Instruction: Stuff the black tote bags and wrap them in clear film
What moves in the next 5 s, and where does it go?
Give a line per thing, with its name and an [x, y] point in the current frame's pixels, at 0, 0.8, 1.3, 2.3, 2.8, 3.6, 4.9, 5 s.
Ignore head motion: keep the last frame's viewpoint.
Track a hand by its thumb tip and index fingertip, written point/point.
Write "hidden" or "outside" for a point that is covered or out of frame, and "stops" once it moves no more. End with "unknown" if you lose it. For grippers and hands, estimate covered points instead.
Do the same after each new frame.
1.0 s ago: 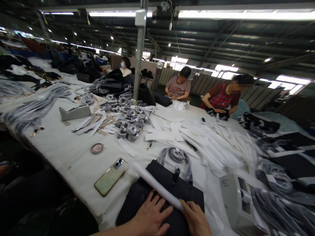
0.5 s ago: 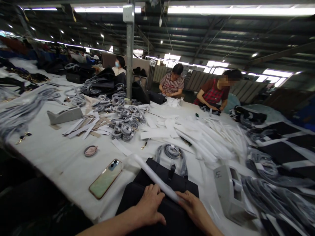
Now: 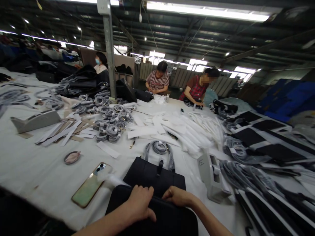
black tote bag: [154, 200] [153, 192] [151, 190] [152, 200] [151, 202] [150, 195] [151, 202] [151, 203]
white foam roll: [117, 182] [115, 177] [110, 188] [110, 190] [112, 189] [114, 187] hidden hidden
left hand: [158, 222]/[152, 195] [161, 211]/[150, 193] [165, 223]/[152, 199] [115, 189]/[114, 191] [115, 189]/[108, 197] [111, 189]/[107, 192] [112, 188]/[120, 189] [112, 188]/[116, 193]
right hand: [166, 201]/[164, 206] [162, 198]/[172, 207] [166, 208]/[166, 214] [155, 221]/[164, 211] [155, 221]/[159, 210] [155, 213]/[157, 208] [153, 215]/[164, 211] [153, 218]/[163, 211]

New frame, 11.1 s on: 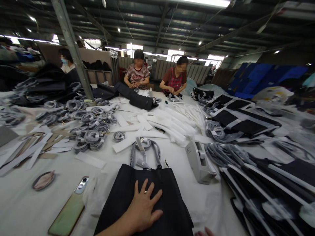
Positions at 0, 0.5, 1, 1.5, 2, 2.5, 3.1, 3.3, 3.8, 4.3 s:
clear film strip: [94, 193] [94, 193] [94, 193] [80, 200] [56, 195] [72, 203] [125, 213] [127, 212] [132, 213] [144, 216]

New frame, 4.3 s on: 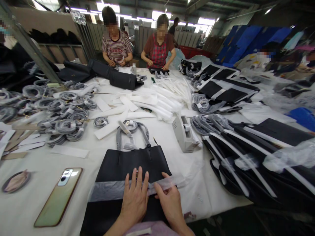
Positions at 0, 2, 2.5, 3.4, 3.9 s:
clear film strip: [135, 189] [181, 167] [185, 183] [56, 196] [192, 173]
left hand: [148, 190]/[148, 173] [122, 178]/[126, 169] [181, 184]/[177, 180] [177, 177]/[177, 173] [180, 177]/[176, 173]
right hand: [156, 183]/[161, 173] [194, 154]/[192, 151] [191, 179]/[185, 180] unknown

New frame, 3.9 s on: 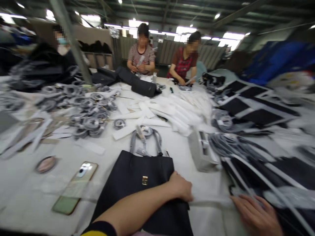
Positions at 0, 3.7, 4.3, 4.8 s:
clear film strip: [209, 199] [64, 182] stops
white foam sheet: [125, 132] [122, 132] [117, 130] [80, 170]
left hand: [194, 200]/[189, 194] [145, 135]/[144, 131] [114, 131]/[111, 132] [43, 175]/[51, 167]

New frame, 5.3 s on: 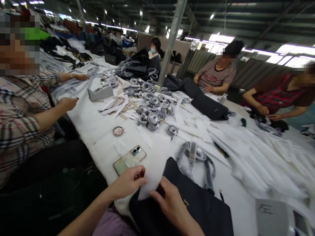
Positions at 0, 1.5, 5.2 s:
black tote bag: [182, 208] [179, 200] [175, 210]
white foam sheet: [154, 172] [161, 170] hidden
left hand: [148, 175]/[147, 174] [147, 185]/[148, 190] [176, 209]/[185, 200]
right hand: [151, 190]/[149, 177] [149, 197]/[154, 185] outside

